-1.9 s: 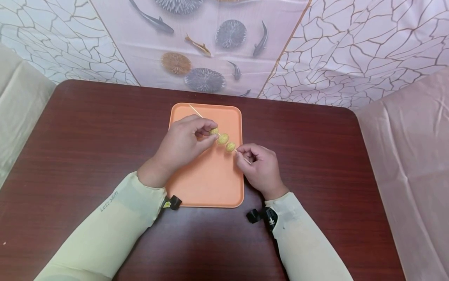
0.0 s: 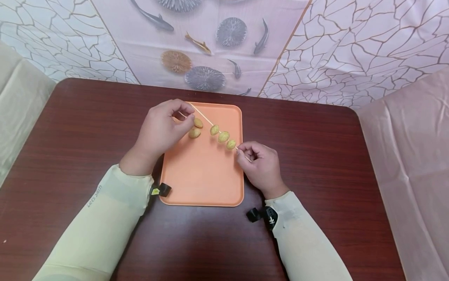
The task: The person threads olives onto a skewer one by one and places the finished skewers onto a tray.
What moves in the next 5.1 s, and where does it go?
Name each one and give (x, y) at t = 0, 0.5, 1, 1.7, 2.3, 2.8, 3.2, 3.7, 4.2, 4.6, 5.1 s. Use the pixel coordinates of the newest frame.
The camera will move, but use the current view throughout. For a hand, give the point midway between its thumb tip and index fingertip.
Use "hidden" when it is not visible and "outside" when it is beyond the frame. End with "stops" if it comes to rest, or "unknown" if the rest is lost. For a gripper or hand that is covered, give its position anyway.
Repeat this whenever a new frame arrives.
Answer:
yellow-green olive: (194, 133) (194, 132) (195, 133) (195, 125) (186, 107) (182, 102) (182, 102) (183, 101) stops
left hand: (197, 115) (202, 131) (204, 135) (203, 125) (192, 106) (187, 98) (185, 97) (186, 98) (191, 103) stops

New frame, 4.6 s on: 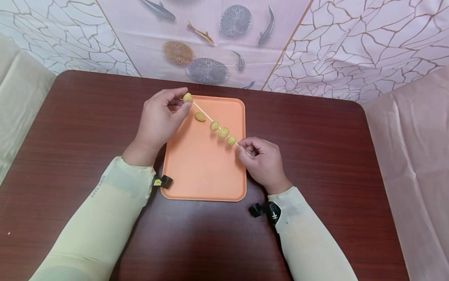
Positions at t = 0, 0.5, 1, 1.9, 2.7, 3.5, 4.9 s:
yellow-green olive: (187, 98) (187, 98) (186, 97) (190, 101) (194, 104) (201, 109) (206, 115)
left hand: (194, 97) (194, 98) (193, 97) (197, 101) (201, 105) (207, 111) (214, 118)

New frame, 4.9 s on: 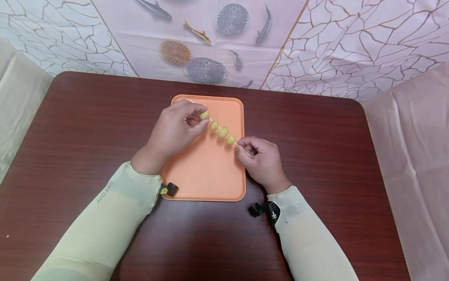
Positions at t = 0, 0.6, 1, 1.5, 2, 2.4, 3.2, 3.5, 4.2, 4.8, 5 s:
yellow-green olive: (204, 115) (205, 116) (205, 117) (206, 116) (208, 114) (210, 112) (213, 111) (212, 111) (212, 111) (210, 113) (207, 115)
yellow-green olive: (199, 117) (199, 117) (199, 117) (199, 117) (199, 117) (199, 117) (199, 117) (199, 116) (197, 110) (189, 100) (187, 99)
left hand: (212, 117) (212, 119) (212, 119) (213, 118) (215, 117) (209, 109) (207, 123) (201, 123) (202, 110) (196, 100) (194, 98)

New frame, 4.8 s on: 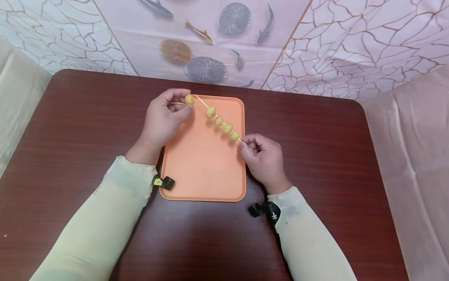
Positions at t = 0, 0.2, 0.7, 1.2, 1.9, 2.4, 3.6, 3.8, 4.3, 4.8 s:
left hand: (197, 100) (194, 98) (187, 93) (188, 93) (189, 94) (189, 94) (194, 99) (194, 99) (196, 101) (198, 102)

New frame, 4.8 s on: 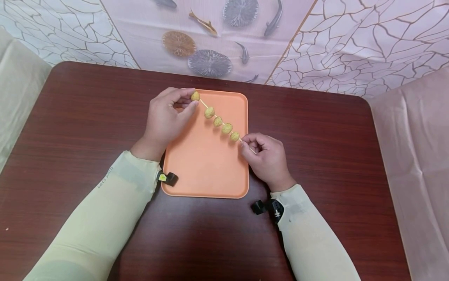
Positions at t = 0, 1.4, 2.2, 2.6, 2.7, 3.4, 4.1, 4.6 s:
yellow-green olive: (195, 96) (199, 99) (201, 100) (202, 101) (202, 101) (203, 101) (202, 102) (204, 108)
left hand: (201, 97) (205, 101) (207, 102) (208, 103) (208, 103) (209, 103) (208, 104) (209, 109)

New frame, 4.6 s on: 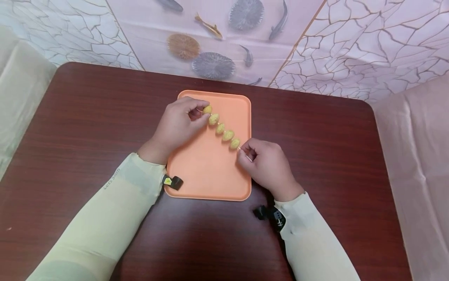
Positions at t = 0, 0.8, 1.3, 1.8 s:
yellow-green olive: (213, 119) (216, 125) (231, 118) (234, 116)
yellow-green olive: (208, 110) (212, 115) (229, 109) (233, 108)
right hand: (246, 154) (242, 165) (247, 158) (245, 156)

